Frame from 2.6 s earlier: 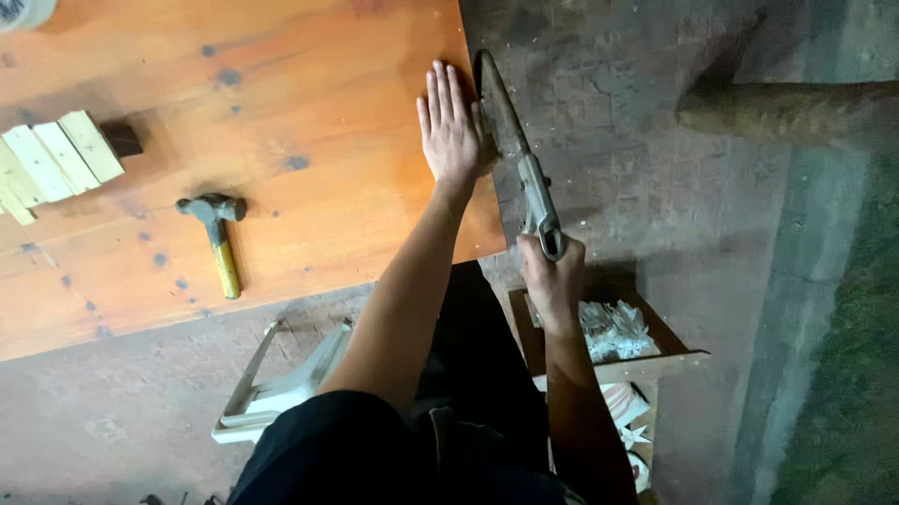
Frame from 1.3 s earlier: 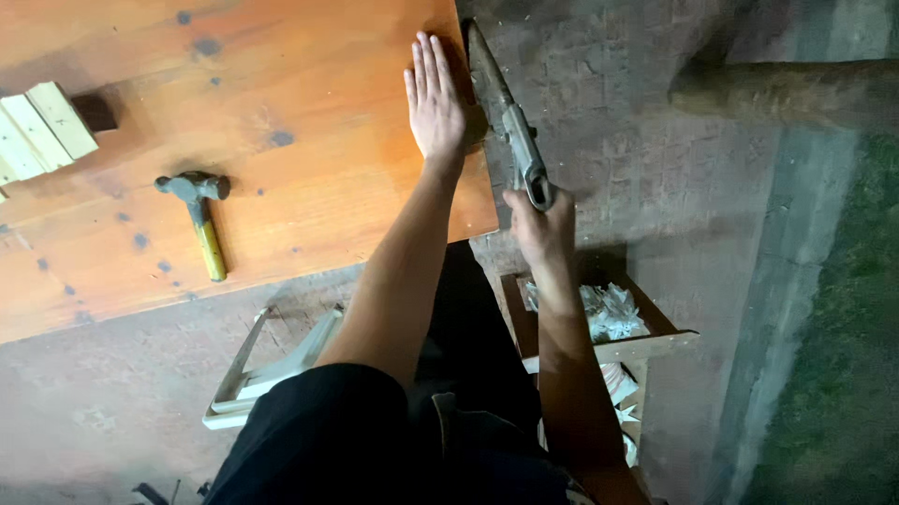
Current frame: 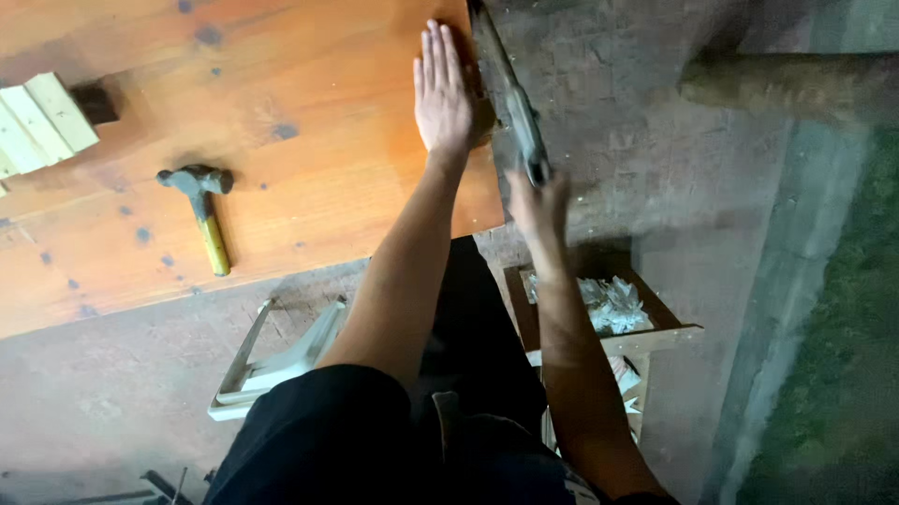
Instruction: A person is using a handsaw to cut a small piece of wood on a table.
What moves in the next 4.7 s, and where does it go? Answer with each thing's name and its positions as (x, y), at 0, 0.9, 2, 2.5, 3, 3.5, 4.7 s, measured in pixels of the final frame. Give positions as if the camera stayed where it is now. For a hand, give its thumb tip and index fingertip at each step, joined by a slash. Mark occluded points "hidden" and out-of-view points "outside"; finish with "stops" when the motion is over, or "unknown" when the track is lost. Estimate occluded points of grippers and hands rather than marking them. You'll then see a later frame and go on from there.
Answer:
hacksaw with grey metal handle: (517, 107) (524, 125) (539, 99) (532, 111) (513, 99) (519, 96) (525, 84)
left hand: (463, 68)/(443, 29) (459, 65)/(435, 28) (451, 86)/(441, 31) (448, 90)/(437, 31) (462, 91)/(434, 30) (442, 81)/(431, 29) (464, 90)/(442, 32)
right hand: (513, 164)/(516, 190) (515, 195)/(523, 225) (520, 150)/(529, 172) (518, 188)/(525, 205) (504, 168)/(512, 191) (511, 168)/(523, 193) (513, 138)/(523, 170)

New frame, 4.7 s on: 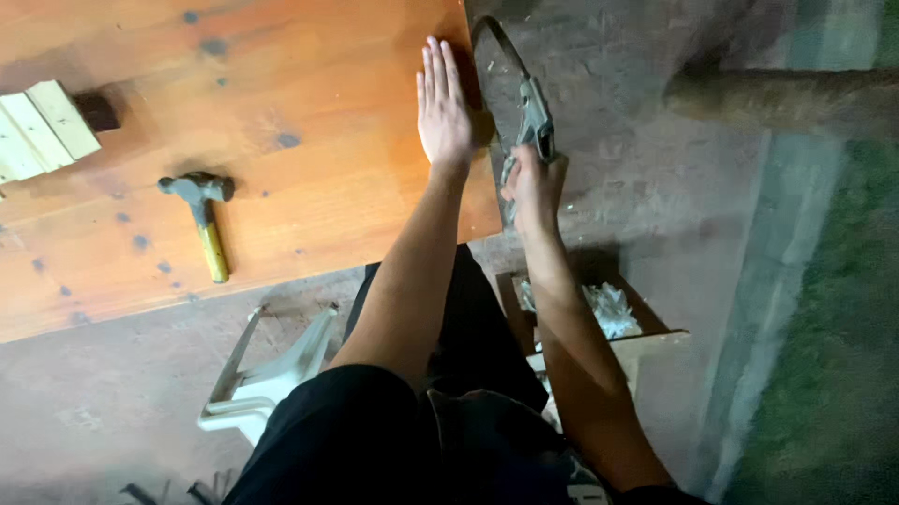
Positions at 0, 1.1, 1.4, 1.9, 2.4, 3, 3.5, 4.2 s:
left hand: (463, 101)/(443, 44) (444, 95)/(444, 42) (453, 100)/(439, 41) (448, 98)/(440, 43) (452, 93)/(439, 41) (447, 90)/(435, 41) (441, 90)/(435, 40) (448, 89)/(439, 36)
right hand: (513, 149)/(523, 180) (511, 171)/(516, 185) (510, 174)/(520, 202) (513, 173)/(522, 196) (518, 172)/(525, 192) (526, 181)/(536, 202) (524, 178)/(533, 203) (525, 169)/(539, 194)

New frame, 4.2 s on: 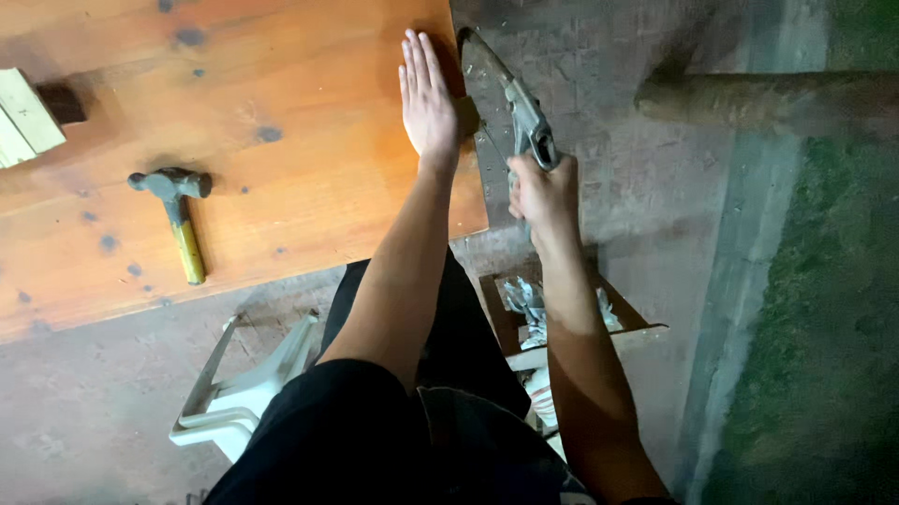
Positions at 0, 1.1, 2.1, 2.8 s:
hacksaw with grey metal handle: (517, 107) (497, 78) (518, 100) (592, 130)
left hand: (431, 88)/(421, 36) (440, 86)/(424, 34) (426, 94)/(425, 34) (450, 67)/(435, 47)
right hand: (511, 163)/(526, 186) (499, 129)/(503, 144) (516, 164)/(517, 175) (576, 198)/(587, 225)

